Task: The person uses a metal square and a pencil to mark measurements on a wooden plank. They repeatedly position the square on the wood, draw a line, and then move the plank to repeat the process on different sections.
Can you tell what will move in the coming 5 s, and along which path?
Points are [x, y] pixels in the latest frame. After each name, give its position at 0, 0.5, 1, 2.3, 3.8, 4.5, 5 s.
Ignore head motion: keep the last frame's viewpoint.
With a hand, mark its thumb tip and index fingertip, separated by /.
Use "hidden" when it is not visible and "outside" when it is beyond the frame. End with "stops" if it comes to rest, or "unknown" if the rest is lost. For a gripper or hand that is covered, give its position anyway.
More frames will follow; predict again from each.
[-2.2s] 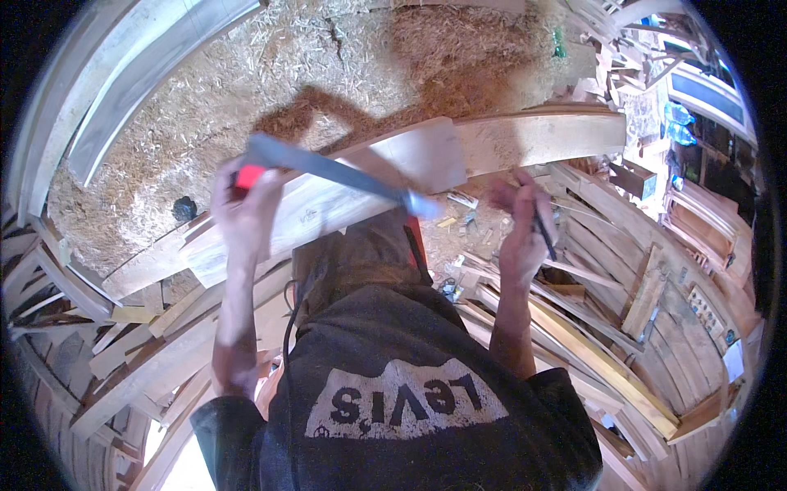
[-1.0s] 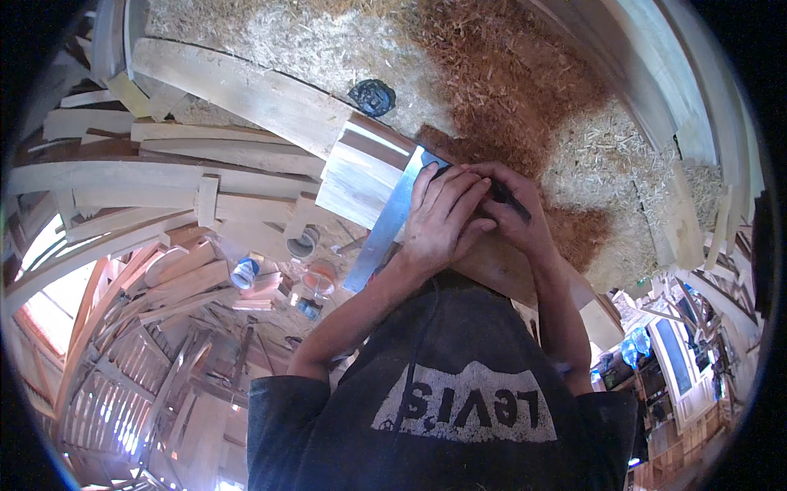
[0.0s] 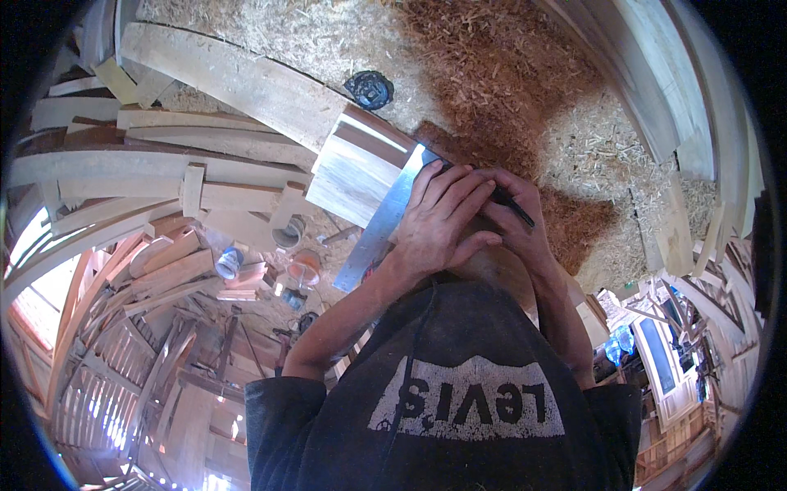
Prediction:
metal try square with red handle: [391, 209] [391, 207] [391, 208] [394, 214] [388, 207] [364, 242] [389, 209]
black pencil: [514, 206] [512, 206] [510, 206] [446, 127] [559, 148] [357, 196] [517, 154]
left hand: [495, 239]/[488, 184] [494, 239]/[487, 184] [494, 239]/[487, 184] [502, 220]/[498, 184] [490, 218]/[485, 182] [459, 185]/[473, 156] [494, 214]/[488, 181]
right hand: [485, 203]/[475, 182] [480, 203]/[471, 181] [480, 202]/[472, 178] [419, 142]/[425, 126] [508, 165]/[500, 141] [361, 212]/[375, 195] [493, 162]/[478, 132]

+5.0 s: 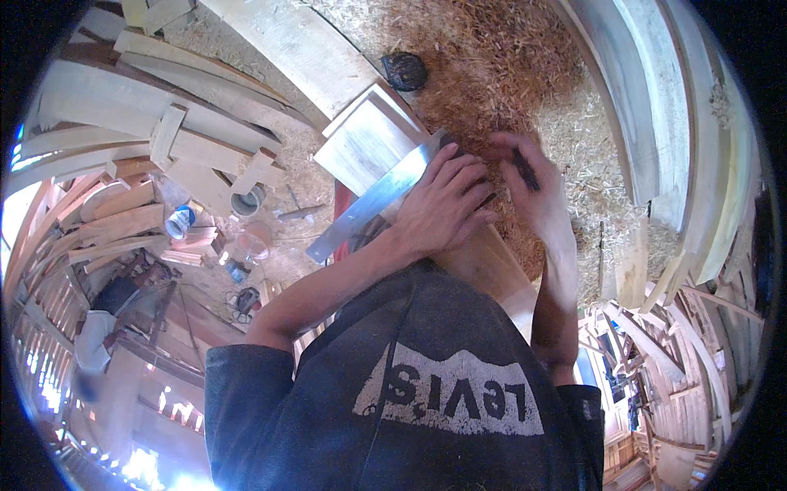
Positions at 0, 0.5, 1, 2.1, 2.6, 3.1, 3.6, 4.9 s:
metal try square with red handle: [387, 190] [372, 170] [368, 167] [366, 167] [343, 191] [365, 167] [383, 147] [526, 379]
black pencil: [524, 168] [495, 187] [491, 183] hidden [361, 134] [419, 87] [514, 155] [455, 409]
pale wooden plank: [465, 249] [465, 249] [465, 249] [465, 249] [465, 249] [465, 249] [428, 210] [633, 67]
left hand: [488, 217]/[489, 185] [467, 202]/[472, 168] [466, 198]/[471, 163] [467, 188]/[472, 163] [475, 185]/[478, 159] [471, 157]/[471, 132] [452, 257]/[473, 235] [581, 59]/[655, 80]
right hand: [501, 169]/[495, 140] [460, 186]/[459, 167] [457, 181]/[455, 161] [487, 164]/[478, 152] [352, 156]/[373, 145] [403, 104]/[415, 93] [487, 158]/[489, 134] [466, 391]/[475, 384]

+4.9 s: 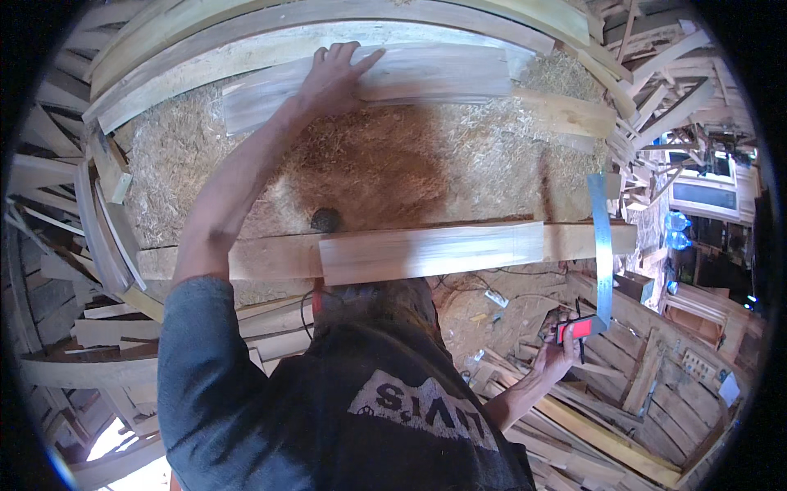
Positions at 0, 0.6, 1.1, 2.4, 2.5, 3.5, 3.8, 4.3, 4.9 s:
metal try square with red handle: [603, 270] [576, 294] [618, 312] hidden hidden [367, 167] [510, 260] [530, 306] [546, 225]
black pencil: [582, 349] [579, 371] hidden hidden hidden [383, 292] [494, 316] [511, 344] [546, 271]
pale wooden plank: [366, 79] [431, 158] [511, 176] hidden hidden [519, 177] stops
reddish-brown wooden plank: hidden hidden hidden [98, 200] [96, 206] [108, 271] [158, 275] [332, 252] [406, 247]
left hand: [364, 107]/[385, 54] [441, 183]/[473, 152] [521, 181]/[525, 160] [111, 220]/[93, 229] [111, 220]/[92, 228] [97, 293]/[92, 264] [114, 298]/[133, 257] [267, 268]/[315, 216] [339, 244]/[383, 229]
right hand: [573, 329]/[577, 317] [579, 355]/[585, 344] [622, 349]/[621, 339] [301, 188]/[331, 171] [301, 190]/[330, 173] [350, 246]/[376, 243] [478, 292]/[484, 300] [469, 351]/[502, 324] [526, 288]/[535, 272]

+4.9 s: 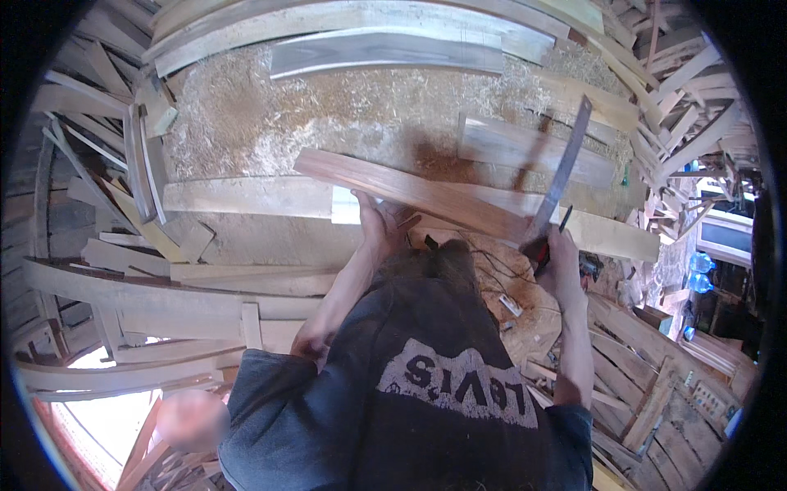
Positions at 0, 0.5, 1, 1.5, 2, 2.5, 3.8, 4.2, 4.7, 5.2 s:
metal try square with red handle: [556, 187] [543, 178] [584, 226] [585, 216] [586, 215] [593, 241] [606, 298] [582, 272] [596, 304] [617, 392]
black pencil: [556, 237] [559, 210] [567, 247] [570, 237] [573, 252] [576, 268] [586, 307] [583, 282] hidden hidden
wooden plank with dark gray grain: [386, 52] [386, 52] [386, 52] [386, 52] [386, 52] [386, 52] [474, 259] [475, 244] [494, 268] [608, 321]
reddish-brown wooden plank: [412, 193] [426, 196] [447, 202] [440, 208] [447, 206] [453, 194] stops
left hand: [348, 185]/[396, 184] [297, 211]/[309, 207] [290, 192]/[294, 187] [305, 192]/[317, 198] [318, 182]/[332, 196] [359, 87]/[349, 38] [464, 285]/[503, 244] [468, 270]/[501, 231] [488, 287]/[524, 251] [494, 283]/[512, 234]
right hand: [535, 254]/[544, 235] [542, 233]/[549, 210] [552, 227]/[563, 237] [571, 220]/[565, 224] [578, 224]/[569, 231] [575, 251]/[576, 253] [570, 282]/[588, 283] [565, 260]/[582, 262] [584, 280]/[586, 285] [619, 360]/[618, 366]

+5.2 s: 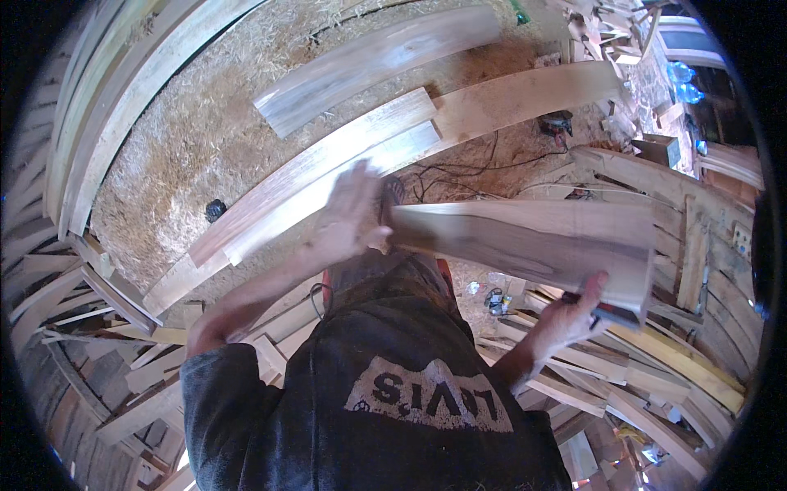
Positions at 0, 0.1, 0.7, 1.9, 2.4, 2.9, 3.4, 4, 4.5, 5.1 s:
metal try square with red handle: [611, 315] [617, 332] [650, 383] [492, 178] [528, 134] [502, 109] [489, 109] [501, 99] [501, 97] [592, 90]
black pencil: hidden hidden hidden [499, 169] hidden hidden hidden hidden hidden [595, 213]
wooden plank with dark gray grain: [541, 243] [572, 253] [581, 305] [323, 219] [315, 213] [305, 213] [322, 202] [302, 220] [318, 216] [341, 170]
reddish-brown wooden plank: [307, 163] [307, 163] [307, 163] [307, 163] [307, 163] [303, 179] [317, 177] [300, 188] [308, 185] [284, 182]
left hand: [397, 234]/[384, 173] [380, 224]/[357, 173] [485, 278]/[483, 218] [222, 266]/[239, 258] [226, 270]/[231, 265] [191, 268]/[205, 241] [202, 238]/[220, 226] [202, 228]/[226, 227] [213, 234]/[234, 222] [331, 220]/[306, 154]
right hand: [598, 273]/[607, 272] [602, 289]/[613, 292] [650, 344]/[657, 345] [457, 166]/[482, 156] [505, 121]/[511, 113] [472, 110]/[481, 103] [452, 119]/[473, 127] [476, 112]/[494, 119] [474, 120]/[486, 117] [612, 167]/[594, 153]

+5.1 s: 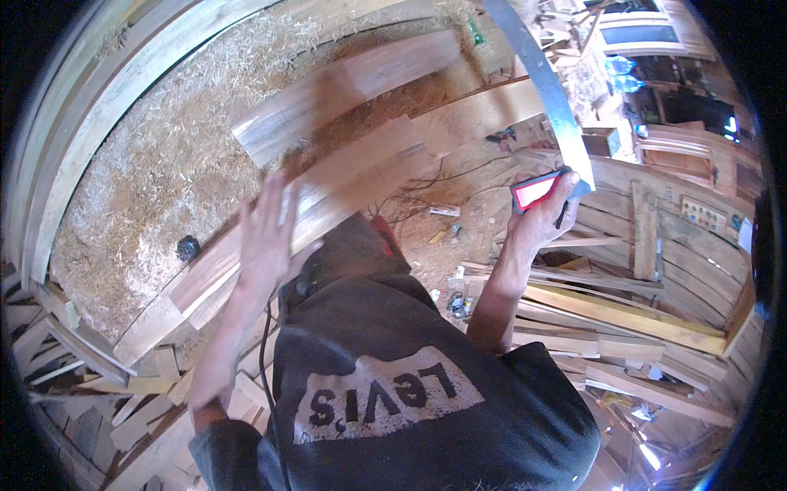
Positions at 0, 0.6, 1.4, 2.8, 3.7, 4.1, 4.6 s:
metal try square with red handle: [556, 113] [569, 171] [370, 145] [367, 142] stops
black pencil: [562, 214] hidden hidden [418, 217] [420, 217] [430, 235] [418, 136]
left hand: [319, 246]/[294, 183] [418, 172]/[401, 123] [366, 239]/[351, 161] [367, 235]/[391, 180] stops
right hand: [575, 176]/[557, 164] [575, 215]/[561, 205] [394, 206]/[388, 196] [386, 206]/[384, 189] [386, 209]/[384, 192] [435, 192]/[415, 191] [402, 127]/[398, 121]

